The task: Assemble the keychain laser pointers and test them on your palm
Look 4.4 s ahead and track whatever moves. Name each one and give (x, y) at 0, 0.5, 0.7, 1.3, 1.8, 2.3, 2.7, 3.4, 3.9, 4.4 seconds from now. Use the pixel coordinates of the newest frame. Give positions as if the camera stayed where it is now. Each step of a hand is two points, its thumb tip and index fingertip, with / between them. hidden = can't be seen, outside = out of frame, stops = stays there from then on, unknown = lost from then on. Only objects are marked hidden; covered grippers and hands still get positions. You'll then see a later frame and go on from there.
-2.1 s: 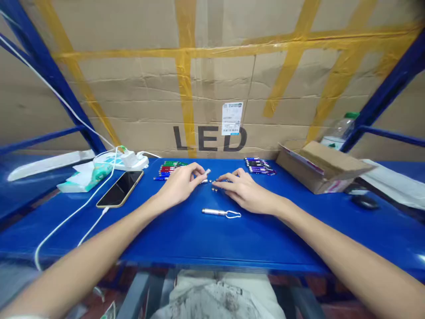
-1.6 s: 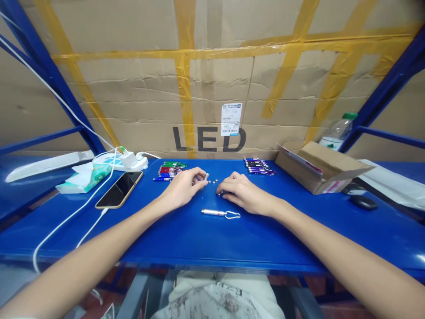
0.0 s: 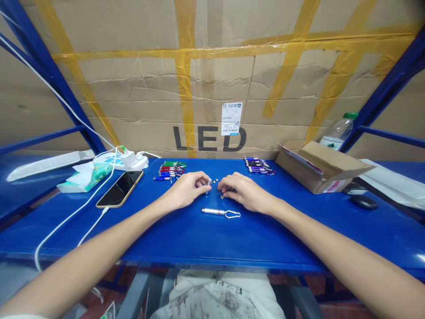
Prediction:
silver laser pointer body: (208, 182) (209, 182) (209, 182) (209, 182) (209, 183) (215, 186) stops
small button battery: (222, 198) (222, 198) (222, 198) (222, 198) (221, 196) (225, 180) (222, 183) (218, 186) (218, 186) hidden
left hand: (212, 187)/(210, 185) (211, 188)/(210, 186) (211, 188)/(210, 186) (212, 188)/(210, 186) (213, 191)/(211, 186) (217, 195)/(218, 190) (218, 197)/(221, 194) (219, 196)/(219, 195) (218, 196)/(220, 194) (216, 193)/(219, 190)
right hand: (224, 192)/(219, 193) (228, 185)/(216, 184) (226, 188)/(215, 190) (226, 191)/(222, 192) (223, 197)/(217, 193) (228, 181)/(222, 173) (224, 183)/(219, 174) (221, 186)/(215, 177) stops

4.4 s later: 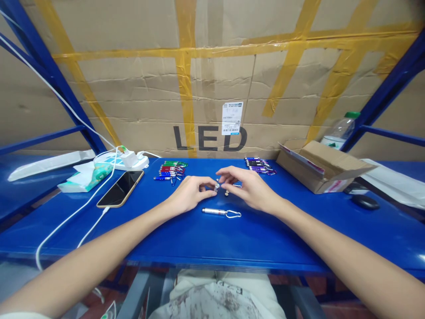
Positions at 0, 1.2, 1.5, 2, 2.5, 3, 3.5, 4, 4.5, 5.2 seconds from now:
silver pointer end cap: (236, 186) (236, 186) (236, 186) (236, 186) (236, 186) (236, 186) (236, 186) (236, 186) (236, 186) (229, 181)
small button battery: (226, 194) (219, 186) (219, 186) hidden hidden hidden hidden hidden hidden hidden
small button battery: (227, 191) hidden hidden (228, 191) (226, 190) (222, 187) (222, 187) (224, 181) (220, 184) hidden
right hand: (224, 184)/(217, 176) (223, 186)/(214, 178) (223, 186)/(215, 177) (231, 190)/(224, 189) (228, 192)/(222, 190) (225, 187)/(216, 185) (225, 188)/(219, 188) (227, 181)/(222, 178) (224, 184)/(221, 183) (233, 185)/(233, 188)

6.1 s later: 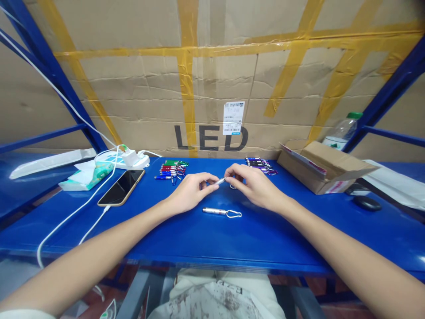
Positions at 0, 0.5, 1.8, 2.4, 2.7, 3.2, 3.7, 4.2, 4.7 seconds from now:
right hand: (227, 178)/(227, 181) (227, 182)/(226, 186) (224, 180)/(227, 185) (221, 188)/(229, 193) (222, 183)/(228, 188) (223, 179)/(226, 183) (222, 187)/(229, 193) (234, 180)/(235, 181) (236, 185)/(239, 190)

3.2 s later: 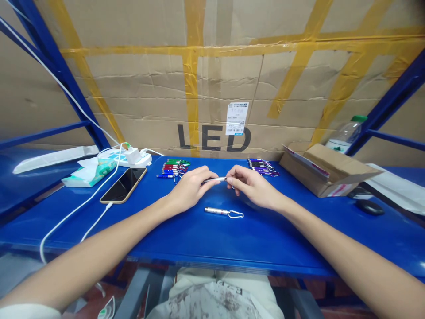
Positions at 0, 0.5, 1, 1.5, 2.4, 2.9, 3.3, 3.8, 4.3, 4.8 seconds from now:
silver carabiner clip: hidden hidden (237, 187) (235, 188) (237, 194) (236, 197) (231, 189) (232, 185) (229, 179) (228, 177)
left hand: (219, 181)/(220, 181) (221, 190)/(221, 187) (219, 184)/(221, 181) stops
right hand: (226, 179)/(228, 183) (225, 187)/(232, 194) (237, 180)/(237, 181) (238, 186)/(241, 191) (235, 184)/(241, 188) (234, 200)/(241, 198) (229, 189)/(238, 189) (231, 181)/(231, 188) (231, 181)/(235, 185) (230, 181)/(224, 174)

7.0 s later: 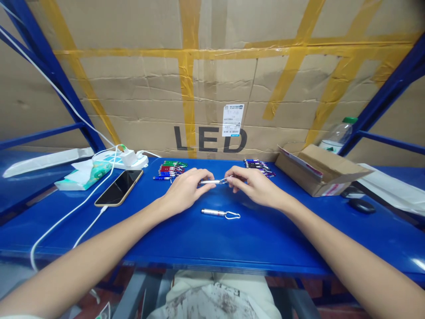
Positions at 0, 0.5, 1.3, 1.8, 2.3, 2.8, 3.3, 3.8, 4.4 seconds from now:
silver laser pointer body: (210, 182) (211, 189) (213, 198) (214, 204) stops
silver laser pointer body: hidden hidden hidden (203, 181) (203, 181) (203, 171) (211, 181) (212, 182) (207, 178)
silver carabiner clip: (224, 181) (226, 190) (228, 199) (231, 205) stops
silver pointer end cap: (218, 182) (219, 190) (220, 200) (222, 204) stops
left hand: (214, 184)/(212, 182) (215, 191)/(215, 189) (212, 199)/(212, 197) (217, 204)/(216, 205) (202, 180)/(205, 176) (203, 175)/(203, 172) (213, 187)/(212, 184) (214, 189)/(213, 186) (209, 185)/(207, 182)
right hand: (227, 178)/(226, 184) (227, 188)/(228, 189) (231, 200)/(233, 202) (229, 204)/(236, 204) (227, 185)/(218, 182) (225, 186)/(212, 185) (227, 190)/(221, 191) (228, 193)/(223, 192) (229, 185)/(215, 183)

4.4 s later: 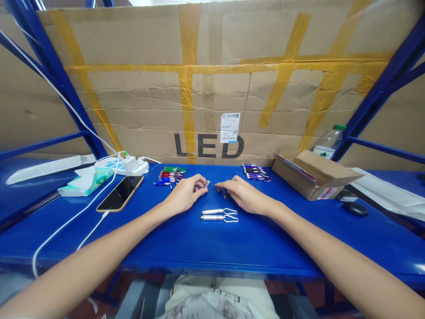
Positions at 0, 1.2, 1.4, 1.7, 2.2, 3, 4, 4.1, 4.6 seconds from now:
silver laser pointer body: (207, 183) (207, 183) (208, 184) (208, 184) (208, 183) (210, 187) (215, 193) (215, 193) (215, 189)
left hand: (208, 190)/(207, 187) (208, 190)/(207, 187) (208, 190)/(207, 187) (208, 190)/(207, 187) (208, 190)/(207, 187) (215, 196)/(211, 191) (218, 198)/(218, 195) (219, 198)/(218, 196) (216, 195)/(216, 191)
right hand: (228, 190)/(214, 187) (231, 188)/(214, 182) (229, 190)/(213, 186) (227, 193)/(214, 189) (225, 194)/(218, 191) (226, 194)/(216, 186) (221, 192)/(212, 181) (221, 192)/(211, 182) (224, 184)/(214, 176)

